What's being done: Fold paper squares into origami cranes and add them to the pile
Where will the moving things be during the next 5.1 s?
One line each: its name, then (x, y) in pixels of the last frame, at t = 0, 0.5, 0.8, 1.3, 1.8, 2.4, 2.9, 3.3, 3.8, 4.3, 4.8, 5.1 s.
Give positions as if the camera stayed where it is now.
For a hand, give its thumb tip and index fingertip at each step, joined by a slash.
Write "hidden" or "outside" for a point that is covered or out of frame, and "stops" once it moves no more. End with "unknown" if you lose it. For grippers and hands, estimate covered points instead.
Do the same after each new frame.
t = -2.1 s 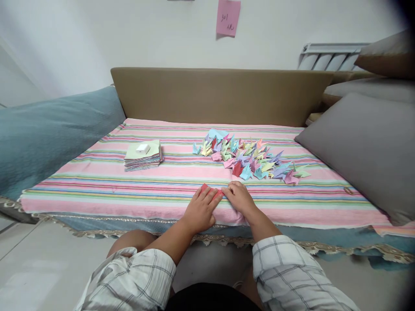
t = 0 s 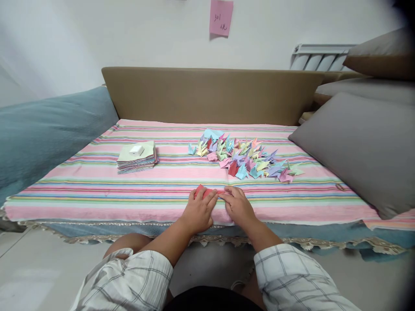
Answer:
red origami paper: (207, 193) (208, 192) (207, 192) (206, 191) (208, 193) (208, 195) (208, 194) (209, 195) (206, 194) (202, 195) (200, 197) (200, 197)
left hand: (210, 217)/(220, 195) (210, 217)/(220, 194) (210, 216)/(218, 194) (208, 216)/(215, 196) (208, 218)/(213, 199) (202, 217)/(212, 201) (202, 217)/(211, 200) (202, 217)/(211, 200) (202, 217)/(212, 200) (200, 219)/(208, 202) (192, 210)/(195, 201) (192, 203)/(193, 196)
right hand: (228, 201)/(217, 195) (226, 199)/(218, 189) (224, 200)/(217, 184) (221, 201)/(213, 191) (217, 209)/(212, 198) (216, 208)/(212, 198) (215, 210)/(212, 198) (216, 208)/(213, 198) (212, 209)/(210, 192) (205, 215)/(205, 193) stops

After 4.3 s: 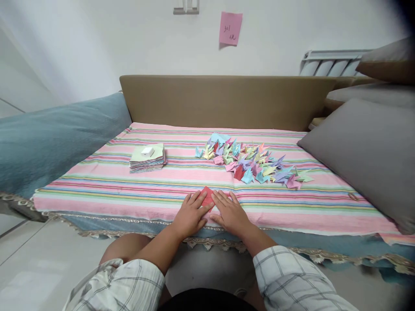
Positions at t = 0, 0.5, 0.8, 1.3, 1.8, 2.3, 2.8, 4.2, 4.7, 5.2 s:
left hand: (205, 220)/(214, 204) (197, 210)/(201, 202) (198, 204)/(199, 197) (201, 216)/(206, 196) (206, 213)/(212, 192) (203, 214)/(207, 193) (207, 201)/(208, 199) (195, 194)/(202, 195) (200, 196)/(202, 194) (203, 198)/(205, 194)

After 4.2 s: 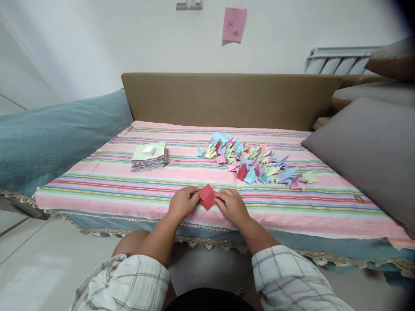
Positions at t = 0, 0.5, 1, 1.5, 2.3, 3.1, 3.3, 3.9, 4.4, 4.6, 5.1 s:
red origami paper: (207, 196) (207, 196) (209, 196) (209, 196) (210, 193) (207, 195) (208, 194) (212, 193) stops
left hand: (197, 194)/(204, 195) (202, 196)/(204, 194) (205, 198)/(207, 194) (205, 200)/(209, 196) (210, 204)/(211, 200) (212, 205)/(208, 183) (211, 204)/(205, 188) (216, 206)/(216, 192) (218, 206)/(219, 195) (218, 208)/(216, 195) (214, 203)/(209, 196)
right hand: (216, 199)/(214, 196) (215, 198)/(212, 193) (214, 201)/(213, 192) (214, 201)/(213, 191) (216, 200)/(213, 192) (216, 200)/(213, 192) (216, 200)/(213, 192) (218, 200)/(214, 193) (219, 192)/(220, 189) (222, 192)/(220, 187) (223, 195)/(219, 189)

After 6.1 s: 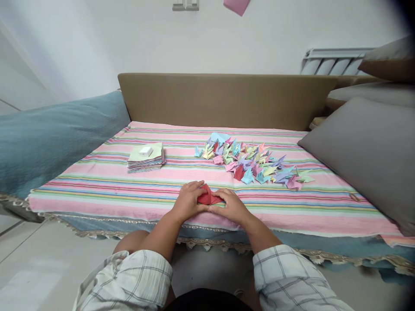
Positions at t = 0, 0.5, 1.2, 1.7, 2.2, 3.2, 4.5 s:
red origami paper: (207, 196) (206, 195) (214, 191) (216, 193) (213, 194) (211, 195) (209, 193)
left hand: (212, 211)/(208, 194) (210, 210)/(211, 194) (215, 203)/(215, 198) (219, 204)/(217, 203) (213, 209)/(208, 202) (204, 191)/(204, 190) (206, 200)/(212, 196)
right hand: (209, 209)/(210, 194) (215, 199)/(211, 196) (217, 198)/(213, 194) (222, 188)/(221, 185) (217, 200)/(216, 200) (213, 198)/(218, 201) (216, 196)/(212, 192)

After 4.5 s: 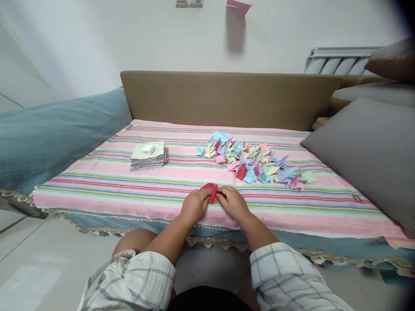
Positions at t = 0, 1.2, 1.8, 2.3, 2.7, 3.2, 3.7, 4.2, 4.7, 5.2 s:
left hand: (208, 198)/(214, 194) (221, 199)/(220, 196) (213, 192)/(213, 185) (205, 191)/(208, 190) (210, 192)/(216, 190) (209, 190)/(210, 187) (212, 198)/(209, 198) (210, 200)/(205, 201) (205, 196)/(201, 198) (202, 198)/(197, 199)
right hand: (218, 194)/(214, 191) (222, 193)/(222, 189) (224, 192)/(222, 192) (223, 192)/(221, 190) (223, 194)/(220, 188) (223, 199)/(221, 193) (220, 196)/(219, 199) (218, 199)/(219, 200) (216, 199)/(210, 198) (215, 197)/(215, 199)

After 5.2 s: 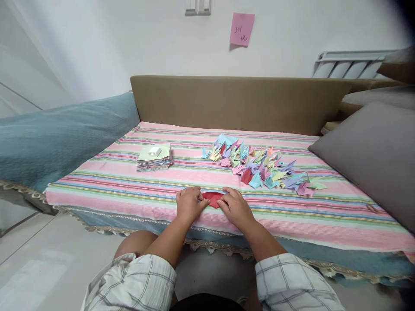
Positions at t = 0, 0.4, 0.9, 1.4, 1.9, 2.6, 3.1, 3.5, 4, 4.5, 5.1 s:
red origami paper: (213, 199) (211, 198) (217, 196) (219, 195) (220, 195) (220, 196) (222, 198) stops
left hand: (207, 201)/(202, 201) (196, 198)/(198, 197) (216, 210)/(219, 206) (220, 208)/(221, 203) (220, 209)/(223, 203) (222, 207)/(225, 202) (220, 194)/(224, 191) (222, 194)/(220, 195) (221, 195)/(219, 196) stops
right hand: (220, 200)/(220, 203) (220, 202)/(220, 205) (224, 202)/(223, 196) (224, 202)/(229, 205) (226, 198)/(229, 207) (226, 199)/(225, 204) (226, 199)/(228, 206) (227, 196)/(229, 203) (227, 199)/(228, 202) (227, 199)/(230, 202) (227, 198)/(230, 199)

